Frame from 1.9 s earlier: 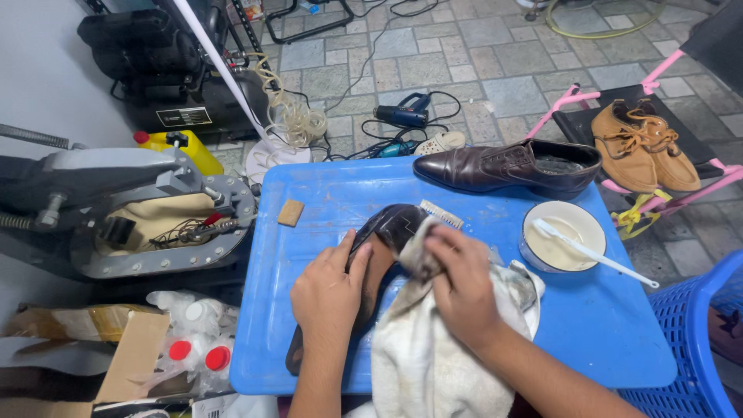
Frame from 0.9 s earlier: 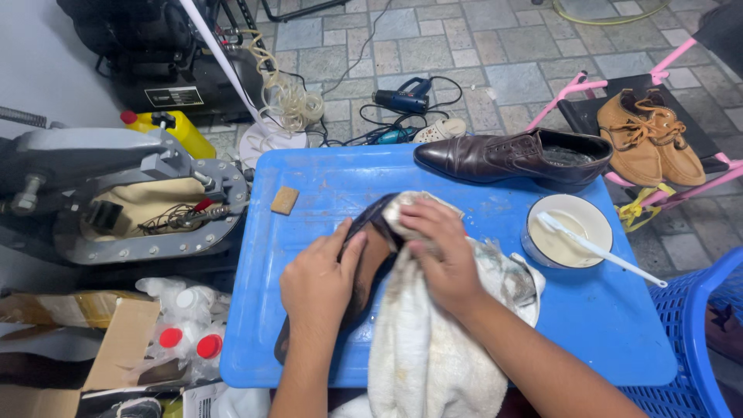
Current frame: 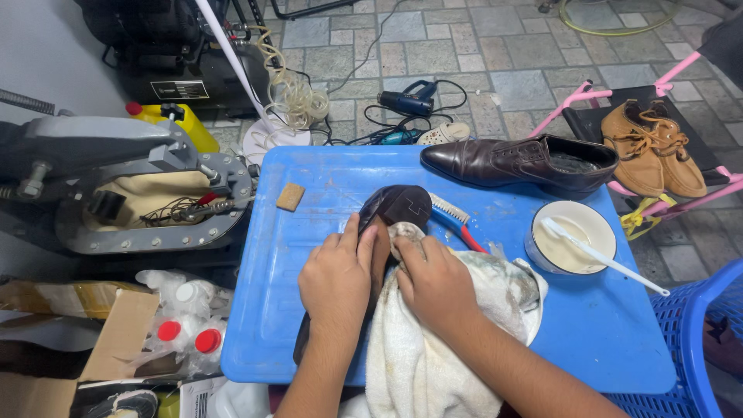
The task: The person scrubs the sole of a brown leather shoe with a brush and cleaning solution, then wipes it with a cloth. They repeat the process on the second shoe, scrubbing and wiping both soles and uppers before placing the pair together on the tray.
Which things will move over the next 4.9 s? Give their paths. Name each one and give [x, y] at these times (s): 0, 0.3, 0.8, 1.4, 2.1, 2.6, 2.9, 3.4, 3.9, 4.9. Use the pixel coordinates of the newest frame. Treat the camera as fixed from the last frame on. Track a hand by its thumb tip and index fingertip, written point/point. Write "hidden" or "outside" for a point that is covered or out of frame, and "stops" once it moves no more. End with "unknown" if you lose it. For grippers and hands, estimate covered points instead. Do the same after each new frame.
dark brown leather dress shoe: [375, 262] [367, 255] [362, 241] [390, 257] [382, 255] [348, 254] [348, 262] [368, 275] [376, 276] [373, 280]
stained white cloth: [441, 334] [446, 334] [454, 332] [455, 333] [456, 328] [456, 331] [459, 331] [459, 337] [446, 340] [451, 331]
left hand: [373, 231]/[353, 217] [359, 227]/[345, 208] [376, 261]/[345, 198] [415, 277]/[373, 208] [407, 268]/[365, 209] [345, 245]/[338, 216] [334, 264]/[337, 232] [376, 282]/[351, 243] [365, 252]/[346, 228] [371, 251]/[358, 232]
right hand: [398, 272]/[399, 241] [419, 260]/[417, 245] [435, 241]/[445, 218] [442, 235]/[448, 219] [427, 244]/[436, 227] [438, 275]/[427, 235] [433, 276]/[432, 230] [415, 276]/[422, 244] [413, 258]/[414, 245] [393, 268]/[385, 234]

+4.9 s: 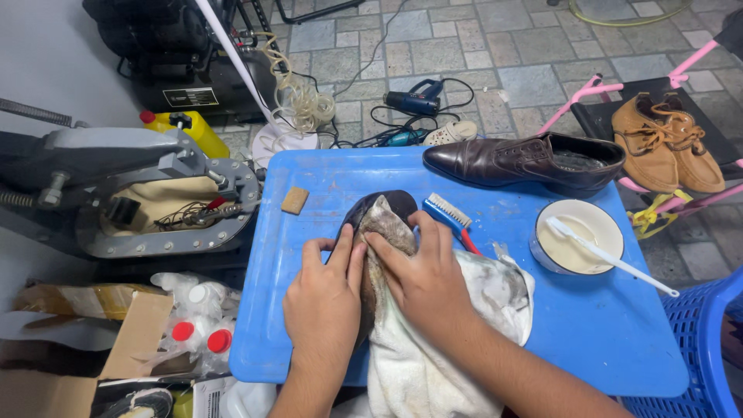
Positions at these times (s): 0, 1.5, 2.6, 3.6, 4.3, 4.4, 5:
dark brown leather dress shoe: [367, 279] [357, 254] [301, 266] [298, 266] [333, 271] [336, 261] [348, 264]
stained white cloth: [441, 327] [449, 340] [437, 326] [459, 340] [472, 339] [478, 346] [467, 349]
left hand: [363, 250]/[352, 232] [349, 233]/[339, 220] [271, 244]/[272, 235] [279, 254]/[279, 233] [312, 274]/[335, 240] [324, 269]/[332, 234] [363, 305]/[314, 230]
right hand: [384, 266]/[374, 233] [403, 296]/[395, 261] [383, 248]/[392, 214] [441, 261]/[440, 230] [416, 313]/[397, 296] [422, 307]/[418, 300] [438, 273]/[445, 243]

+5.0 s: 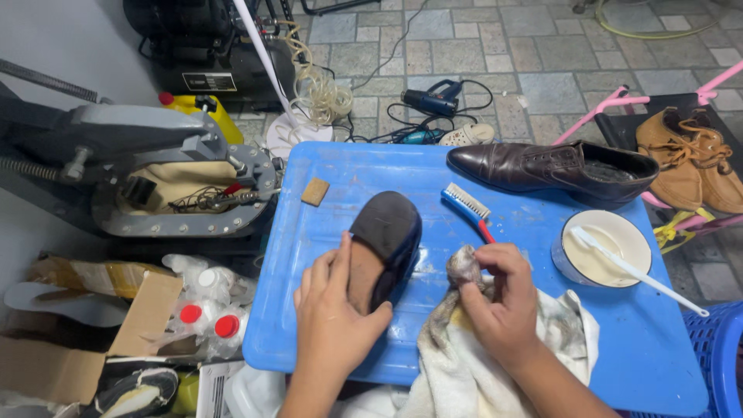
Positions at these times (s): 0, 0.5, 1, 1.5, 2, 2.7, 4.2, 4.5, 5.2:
dark brown leather dress shoe: [374, 265] [400, 287] [371, 270] [281, 227] [359, 240] [371, 263] [360, 250] stops
stained white cloth: [493, 360] [494, 360] [490, 355] [490, 355] [490, 347] [490, 347] [490, 347] [427, 402] [462, 363]
left hand: [386, 307]/[342, 227] [418, 322]/[374, 253] [369, 302]/[363, 246] [311, 253]/[289, 221] [307, 272]/[320, 237] [319, 304]/[289, 253] outside/[386, 386] [413, 406]/[410, 372] [344, 347]/[328, 343]
right hand: [465, 280]/[478, 251] [457, 276]/[472, 257] [429, 283]/[430, 246] [447, 299]/[439, 289] [448, 257]/[457, 226] [457, 241]/[463, 237] outside outside outside/[582, 370]

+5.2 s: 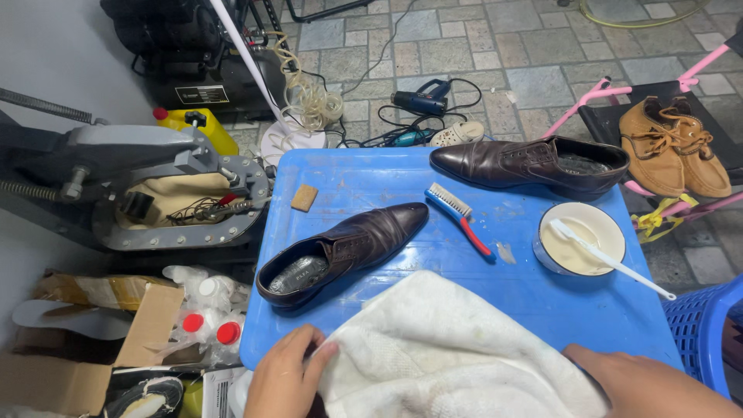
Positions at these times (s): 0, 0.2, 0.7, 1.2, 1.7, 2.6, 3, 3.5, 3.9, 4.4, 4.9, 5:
stained white cloth: [453, 360] [439, 354] [463, 349] [480, 342] [466, 354] [420, 367] [437, 358] [476, 359] [456, 356] [437, 363] [348, 382] [387, 362]
left hand: [334, 349]/[318, 346] [356, 327]/[358, 330] [432, 363]/[440, 297] [437, 361]/[437, 335] [400, 396]/[394, 375] [381, 345]/[382, 329] [423, 396]/[445, 380] [398, 368]/[403, 362] outside/[468, 361] [406, 379]/[422, 362] [321, 400]/[330, 350] [349, 397]/[358, 340]
right hand: outside/[569, 361] [529, 394]/[519, 321] [512, 314]/[475, 314] [502, 326]/[482, 273] [483, 305]/[473, 285] [467, 322]/[468, 290] [465, 332]/[435, 309] [506, 285]/[474, 283] [492, 304]/[449, 303] outside/[476, 357] [417, 400]/[404, 345] [441, 383]/[430, 331]

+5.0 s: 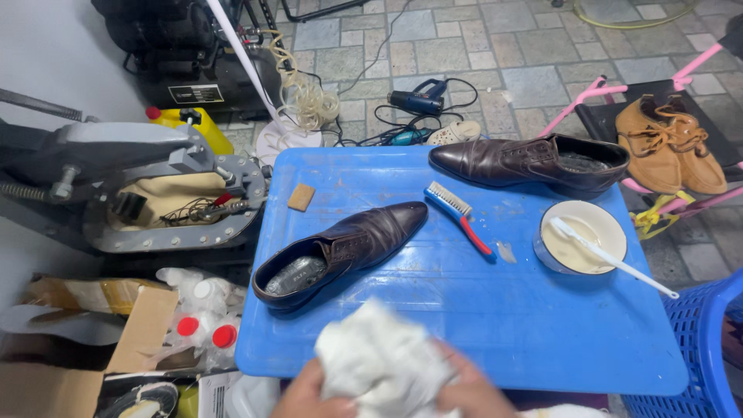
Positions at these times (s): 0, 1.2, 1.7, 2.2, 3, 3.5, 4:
dark brown leather dress shoe: [339, 251] [339, 251] [339, 251] [339, 251] [339, 251] [344, 251] [317, 228]
stained white cloth: [383, 366] [475, 358] [482, 349] stops
blue and red scrub brush: [459, 216] [459, 216] [459, 216] [459, 216] [486, 236] [489, 243] [481, 252]
left hand: [344, 402]/[353, 344] [350, 414]/[367, 391] [432, 374]/[444, 347] [419, 363]/[436, 291] [442, 321]/[430, 294] [345, 289]/[326, 284] [302, 252]/[308, 240]
right hand: [437, 386]/[425, 333] [548, 306]/[559, 300] [468, 330]/[460, 305] [497, 274]/[503, 261] [503, 270]/[512, 264] [500, 283]/[510, 269] [532, 247]/[540, 226]

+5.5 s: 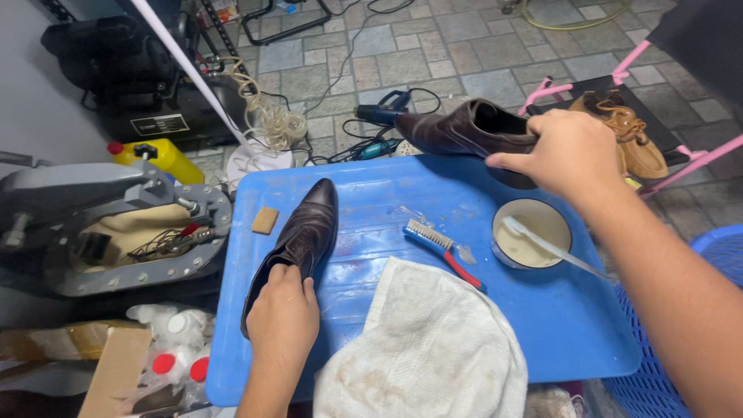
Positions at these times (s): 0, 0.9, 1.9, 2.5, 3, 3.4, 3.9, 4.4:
dark brown leather dress shoe: [295, 250] [283, 252] [287, 249] [274, 237] stops
dark brown leather dress shoe: [482, 134] [346, 236] [341, 255] [331, 252] [338, 244] [345, 243] [341, 250] [340, 242]
stained white cloth: [427, 348] [427, 348] [427, 348] [396, 360] [433, 349] stops
blue and red scrub brush: [443, 251] [443, 251] [443, 251] [443, 251] [443, 251] [439, 249] [493, 163] [530, 177]
left hand: [309, 281]/[298, 283] [297, 298]/[287, 300] [354, 352]/[329, 330] [340, 338]/[316, 295] [334, 305]/[326, 280] [342, 306]/[315, 294] [343, 308]/[302, 296] [344, 304]/[324, 315]
right hand: [492, 168]/[538, 151] [338, 295]/[371, 281] [412, 320]/[417, 300] [409, 369]/[411, 352] [443, 306]/[448, 288] [450, 279]/[461, 267] [513, 179]/[517, 169] [543, 191]/[546, 178]

